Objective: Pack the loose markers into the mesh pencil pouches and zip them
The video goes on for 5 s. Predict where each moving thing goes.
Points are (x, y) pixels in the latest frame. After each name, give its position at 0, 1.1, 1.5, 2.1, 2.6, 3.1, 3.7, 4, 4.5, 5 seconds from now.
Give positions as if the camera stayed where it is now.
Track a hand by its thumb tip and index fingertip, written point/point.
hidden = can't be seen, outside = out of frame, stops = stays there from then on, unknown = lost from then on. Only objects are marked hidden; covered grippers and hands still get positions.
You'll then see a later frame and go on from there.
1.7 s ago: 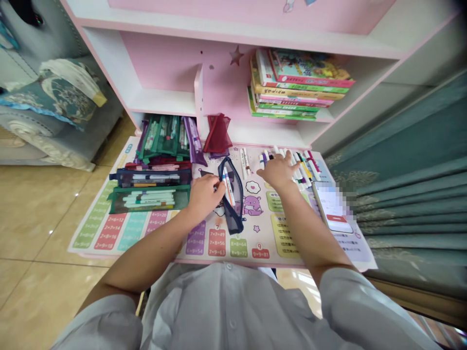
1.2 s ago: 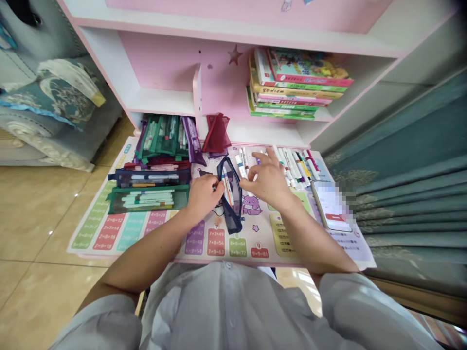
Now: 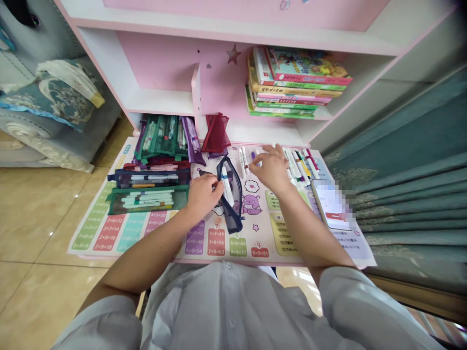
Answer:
white marker: hidden (258, 159) (235, 174) (227, 182) (228, 188) (228, 188) (228, 188) (228, 188) hidden hidden
black marker: (261, 167) (261, 167) (261, 167) (261, 167) (261, 167) (261, 167) (262, 169) (259, 167) (237, 183) (233, 189)
right hand: (252, 165)/(250, 167) (257, 166)/(258, 167) (238, 185)/(241, 190) (227, 192)/(229, 195) (245, 169)/(247, 171) (258, 166)/(266, 162) (259, 168)/(267, 165) (257, 165)/(260, 165) (231, 184)/(236, 189) (225, 183)/(230, 188)

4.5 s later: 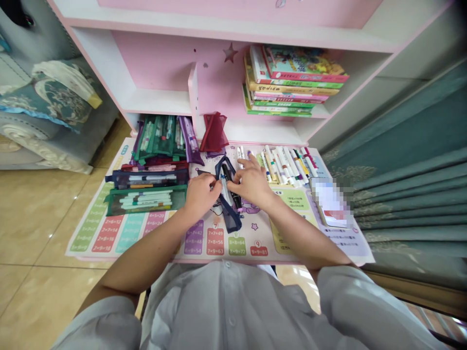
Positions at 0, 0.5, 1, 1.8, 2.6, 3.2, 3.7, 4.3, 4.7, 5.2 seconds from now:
navy mesh pencil pouch: (229, 194) (230, 198) (225, 198) (221, 189) (228, 178) stops
black marker: (233, 182) (230, 188) (230, 193) (239, 181) (214, 162) hidden hidden hidden hidden hidden
left hand: (218, 182)/(216, 191) (219, 184)/(218, 192) (211, 185)/(217, 189) (215, 175)/(214, 181) (197, 183)/(197, 185) (196, 184)/(198, 187) (199, 186)/(196, 190) stops
right hand: (229, 183)/(234, 188) (223, 182)/(228, 187) (243, 172)/(229, 156) (247, 177)/(248, 180) (251, 178)/(250, 173) (200, 184)/(204, 184) (206, 180)/(206, 186) (208, 181)/(208, 187) (210, 180)/(211, 186) (212, 180)/(213, 186)

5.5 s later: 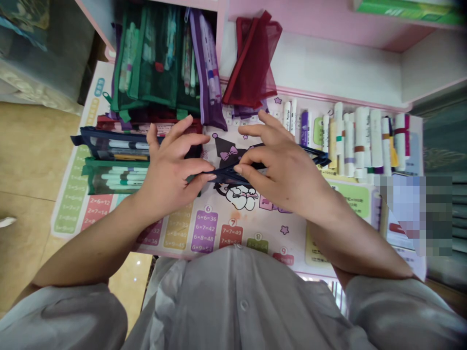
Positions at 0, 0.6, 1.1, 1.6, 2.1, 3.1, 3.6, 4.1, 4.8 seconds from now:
right hand: (240, 165)/(240, 175) (244, 165)/(244, 176) (247, 164)/(248, 176) (250, 164)/(251, 176) (253, 165)/(257, 176) (259, 163)/(264, 175) (266, 161)/(265, 173) (269, 161)/(267, 174) (271, 159)/(267, 169)

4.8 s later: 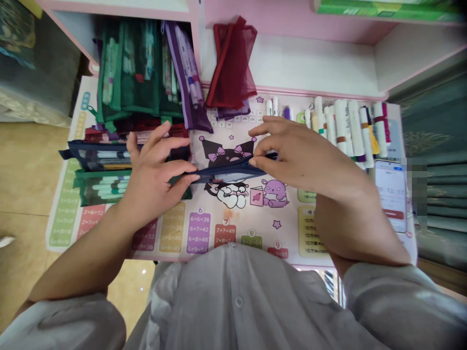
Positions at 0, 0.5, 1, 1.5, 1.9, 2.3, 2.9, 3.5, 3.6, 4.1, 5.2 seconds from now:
right hand: (254, 157)/(252, 167) (257, 156)/(257, 168) (259, 154)/(259, 164) (263, 153)/(261, 163) (265, 151)/(262, 163) (269, 150)/(269, 161) (273, 148)/(278, 160) (282, 146)/(285, 156) (283, 144)/(285, 155) (290, 142)/(293, 151) (298, 136)/(297, 141)

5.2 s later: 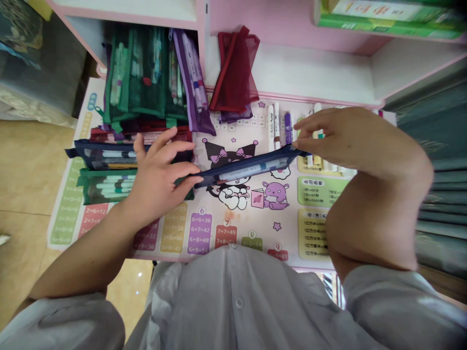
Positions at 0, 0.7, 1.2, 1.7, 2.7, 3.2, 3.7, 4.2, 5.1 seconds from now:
navy mesh pencil pouch: (251, 165) (251, 164) (247, 165) (231, 168) (149, 128) (142, 129) (147, 134) (154, 135) (121, 135)
left hand: (203, 174)/(195, 178) (201, 175)/(195, 178) (200, 176)/(196, 179) (198, 178)/(200, 181) (54, 109)/(57, 106) (70, 117)/(75, 114) (78, 122)/(82, 118) (71, 121)/(72, 115) (226, 148)/(226, 139)
right hand: (299, 140)/(298, 145) (308, 135)/(306, 139) (308, 136)/(308, 143) (261, 168)/(256, 158) (192, 120)/(190, 123) (175, 116)/(173, 117) (177, 124)/(178, 116) (211, 147)/(213, 131) (239, 112)/(240, 107)

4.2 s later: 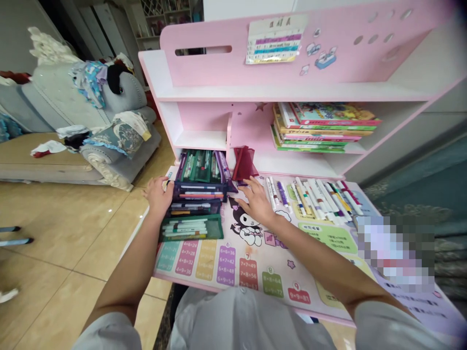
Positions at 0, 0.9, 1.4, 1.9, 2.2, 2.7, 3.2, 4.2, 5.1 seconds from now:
navy mesh pencil pouch: (201, 192) (188, 189) stops
dark red mesh pencil pouch: (244, 163) (244, 163) (244, 161) (246, 159) (259, 160) (254, 209) (266, 200) (271, 212) (277, 210)
left hand: (170, 182)/(170, 180) (246, 198)/(245, 193) (239, 198)/(238, 193) (237, 197)/(237, 193) (235, 193)/(234, 190) (244, 196)/(242, 202) (238, 201)/(242, 205) (254, 205)/(254, 208) (282, 213)/(278, 209)
right hand: (236, 198)/(237, 190) (251, 181)/(252, 179) (240, 178)/(237, 175) (244, 172)/(241, 172) (269, 171)/(268, 176) (264, 238)/(262, 243) (280, 211)/(289, 196) (285, 220)/(287, 219) (303, 221)/(305, 220)

